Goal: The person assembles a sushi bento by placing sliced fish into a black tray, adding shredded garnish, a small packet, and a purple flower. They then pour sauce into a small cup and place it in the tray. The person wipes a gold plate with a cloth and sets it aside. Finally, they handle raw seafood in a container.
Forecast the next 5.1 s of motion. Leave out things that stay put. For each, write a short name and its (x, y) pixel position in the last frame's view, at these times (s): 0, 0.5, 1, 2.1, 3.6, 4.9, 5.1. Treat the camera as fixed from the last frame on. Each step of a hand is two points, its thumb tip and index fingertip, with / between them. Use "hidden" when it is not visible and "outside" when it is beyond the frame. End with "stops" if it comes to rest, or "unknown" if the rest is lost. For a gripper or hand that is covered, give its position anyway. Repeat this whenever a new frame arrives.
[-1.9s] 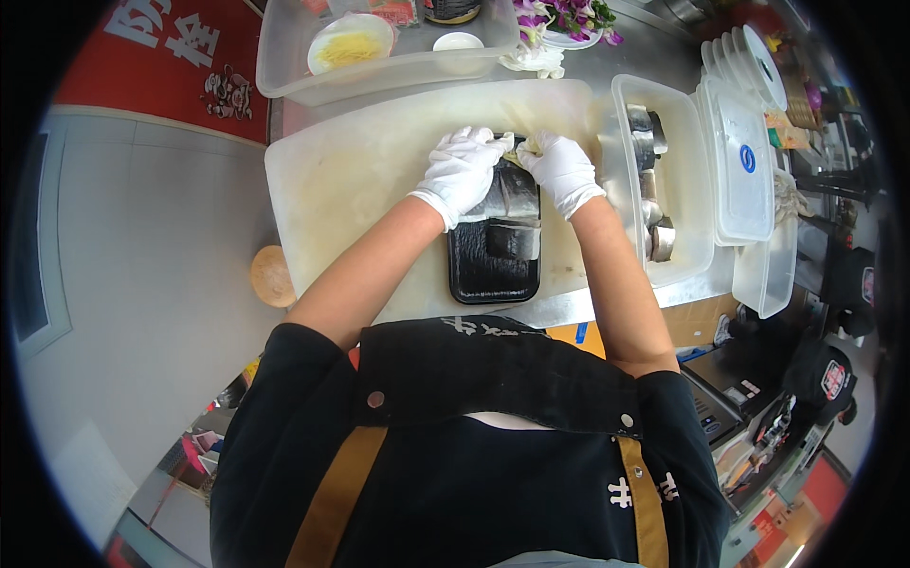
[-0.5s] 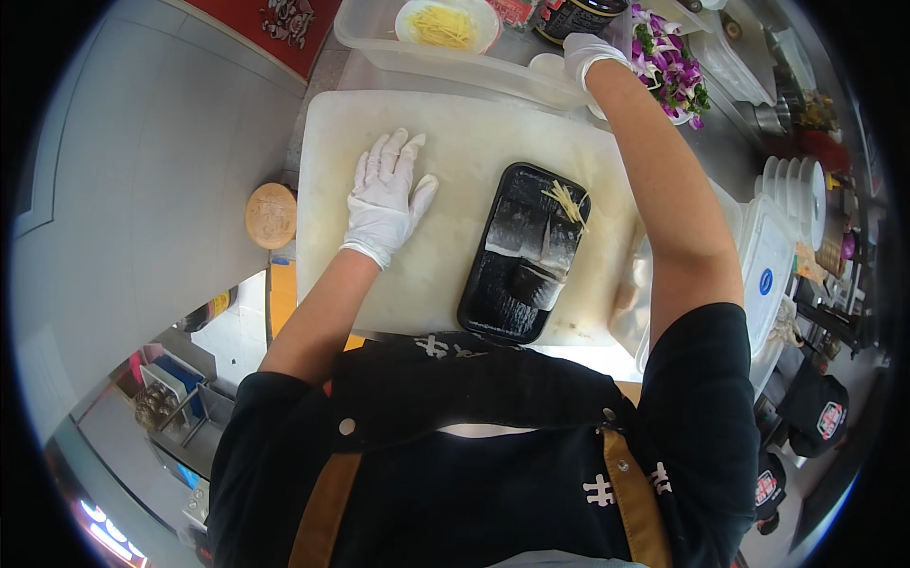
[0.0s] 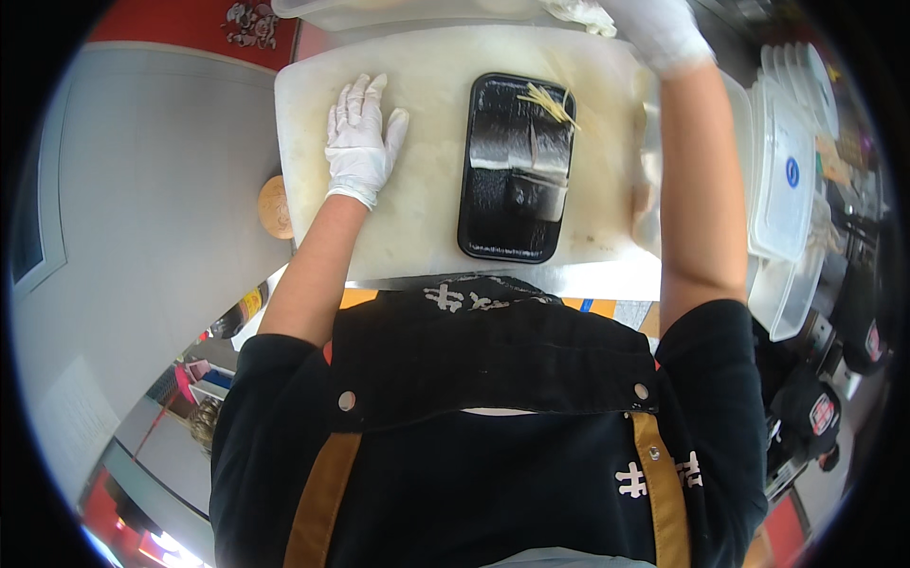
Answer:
red and green seaweed packet: hidden hidden hidden outside (419, 244) (391, 244) (391, 244)
dried seaweed sheets: hidden hidden hidden hidden hidden (448, 255) (478, 211)
clear plastic wrapper: hidden hidden hidden hidden hidden (465, 277) (483, 246)
left hand: (402, 114)/(382, 78) (410, 116)/(392, 78) (414, 126)/(400, 85) (420, 136)/(403, 88) (379, 180)/(392, 197) (430, 236)/(456, 238) (488, 190)/(522, 180)
right hand: outside (558, 233)/(566, 231) (591, 203)/(611, 194) outside (478, 233)/(484, 233) (444, 284)/(467, 267) (473, 234)/(474, 232)

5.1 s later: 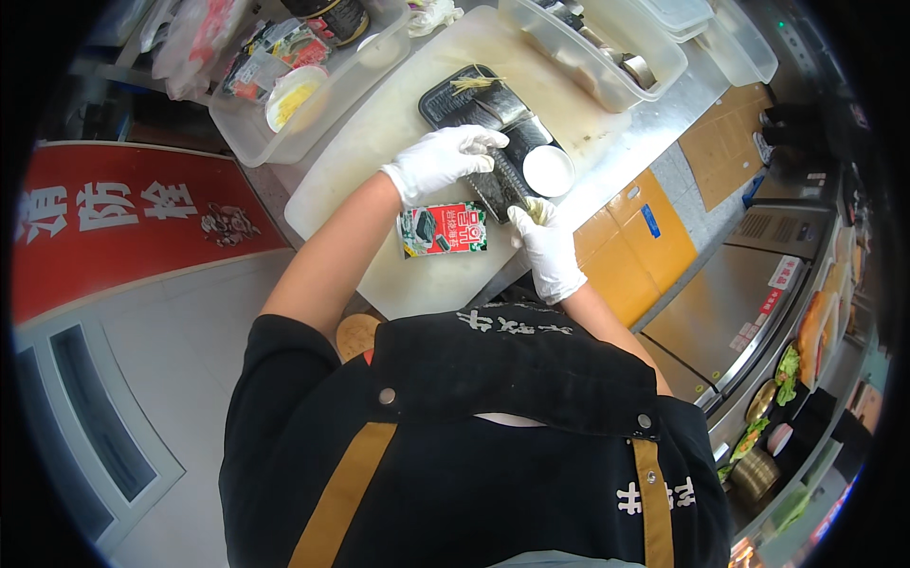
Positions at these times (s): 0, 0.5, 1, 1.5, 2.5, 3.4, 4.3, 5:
red and green seaweed packet: (444, 229) (444, 229) (444, 229) (444, 229) (466, 251) (671, 477) (510, 498) hidden
clear plastic wrapper: (523, 207) (534, 203) (539, 207) (539, 238) (587, 288) (684, 439) hidden hidden
left hand: (489, 165)/(504, 142) (488, 158)/(503, 140) (494, 160)/(500, 145) (464, 165)/(483, 151) (457, 268)/(438, 183) (632, 436)/(684, 442) (572, 296)/(581, 273) (555, 359)/(576, 332)
right hand: (509, 207)/(509, 206) (524, 201)/(531, 195) (528, 204)/(528, 205) (561, 232)/(553, 229) (593, 282)/(596, 288) (670, 449)/(691, 430) (506, 492)/(504, 491) (545, 464)/(547, 460)

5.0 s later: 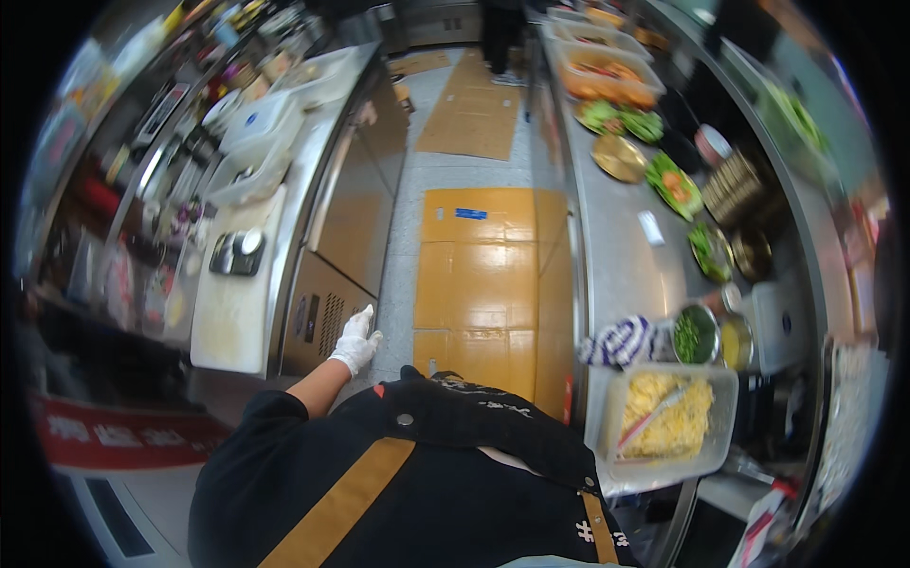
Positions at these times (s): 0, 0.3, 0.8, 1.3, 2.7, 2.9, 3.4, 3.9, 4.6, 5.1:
purple orchid flower: hidden hidden hidden hidden hidden hidden hidden hidden (187, 216) (215, 252)
left hand: (378, 335)/(369, 305) (291, 303)/(278, 281) (243, 315)/(224, 310) (247, 319)/(226, 317) (225, 269)/(223, 275) (230, 275)/(227, 276) (225, 273)/(220, 279) (218, 276)/(215, 280) (212, 274)/(209, 283) (224, 271)/(225, 275)
right hand: (573, 445)/(577, 442) (527, 375)/(531, 371) (250, 176)/(244, 171) (202, 193)/(201, 195) (222, 267)/(223, 268) (193, 216)/(192, 220) (198, 213)/(198, 207) (190, 212)/(189, 214) (188, 222)/(192, 221) (223, 253)/(224, 253)

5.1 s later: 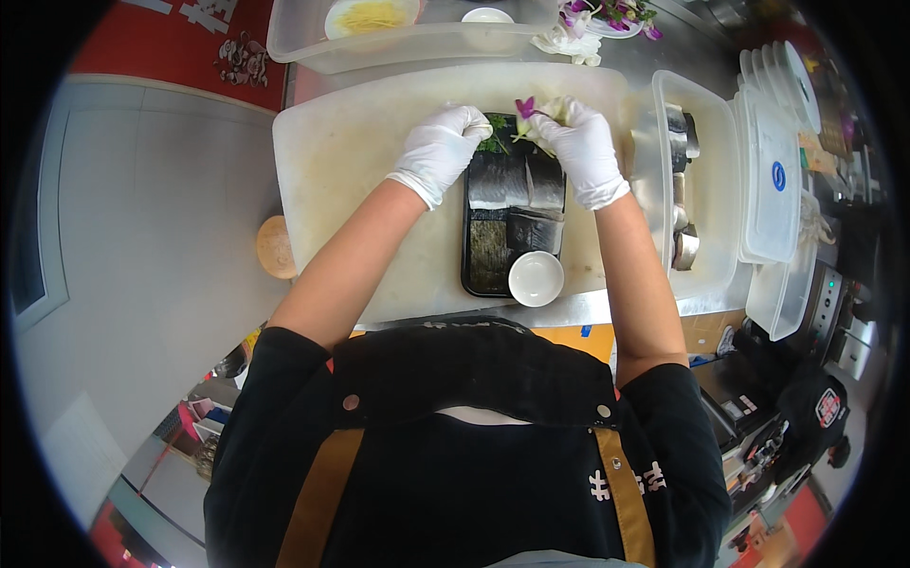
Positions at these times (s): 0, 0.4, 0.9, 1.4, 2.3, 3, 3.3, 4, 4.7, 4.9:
purple orchid flower: (526, 115) (511, 129) stops
large soy sauce bottle: outside outside outside outside (749, 70) (594, 415) (601, 405) (654, 401) (675, 409) (671, 411)
red bottle cap: hidden hidden hidden hidden hidden (585, 299) (555, 301) (418, 216) (419, 229) (420, 228)
left hand: (488, 133)/(480, 126) (485, 132)/(482, 130) (488, 138)/(489, 129) (476, 162)/(471, 119) (238, 172)/(213, 59) (572, 355)/(605, 314) (576, 349)/(580, 330) (422, 231)/(420, 198) (428, 241)/(427, 204) (428, 241)/(428, 204)
right hand: (528, 121)/(528, 121) (518, 132)/(522, 131) (516, 134)/(510, 130) outside unknown

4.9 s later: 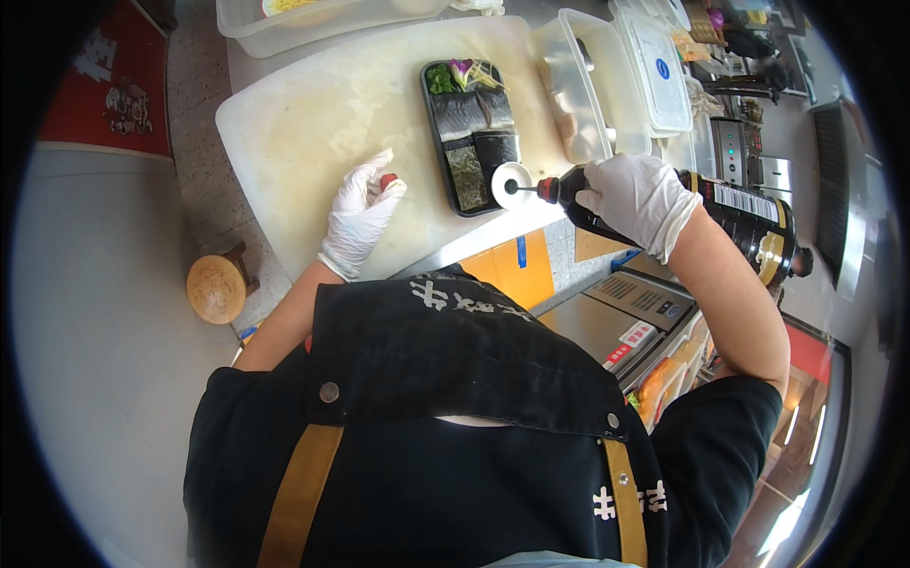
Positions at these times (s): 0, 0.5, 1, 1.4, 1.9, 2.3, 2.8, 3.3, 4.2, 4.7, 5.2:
large soy sauce bottle: (677, 216) (673, 212) (672, 215) (663, 199) (666, 201) (662, 213) (575, 247) (582, 247) (643, 222) stops
red bottle cap: (388, 180) (387, 180) (386, 179) (387, 181) (386, 179) (386, 178) (369, 173) hidden hidden hidden hidden
right hand: (585, 198)/(604, 192) (579, 186)/(595, 182) (573, 196)/(587, 199) (565, 184)/(579, 186) (570, 181)/(580, 193) (574, 188)/(584, 193) (567, 223)/(572, 219) (559, 222)/(565, 220) (566, 190)/(579, 184) stops

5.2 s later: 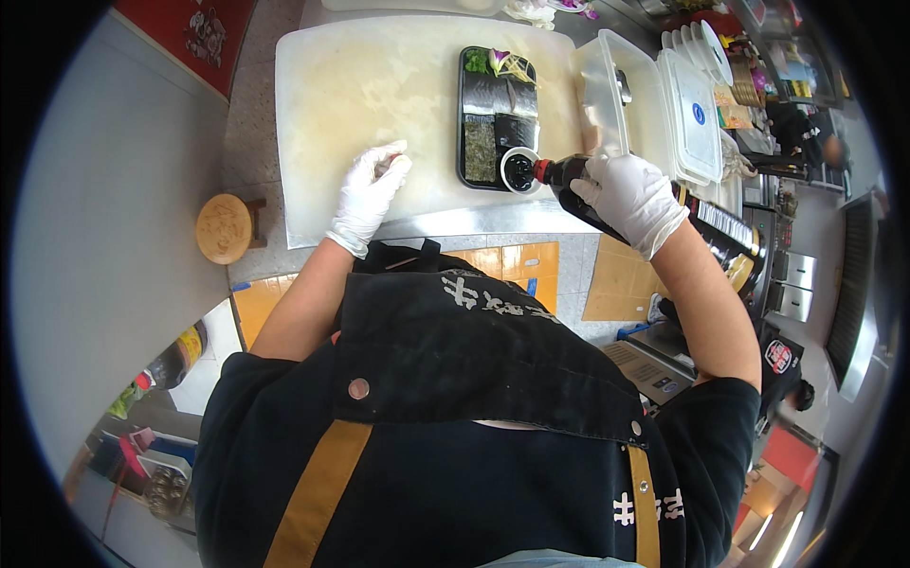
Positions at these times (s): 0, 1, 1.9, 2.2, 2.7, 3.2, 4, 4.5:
large soy sauce bottle: (657, 220) (555, 232) (585, 266) (584, 252) (515, 259) outside outside outside
red bottle cap: hidden (512, 177) (614, 234) (576, 205) (455, 186) hidden hidden hidden
left hand: (405, 163)/(404, 147) (512, 156)/(519, 164) (618, 244)/(634, 223) (594, 190)/(567, 184) (435, 224)/(506, 150) outside (270, 104)/(284, 92) (385, 71)/(387, 70)
right hand: (578, 182)/(595, 183) (575, 217)/(577, 230) (616, 276)/(618, 271) (602, 270)/(610, 269) (547, 250)/(558, 253) unknown

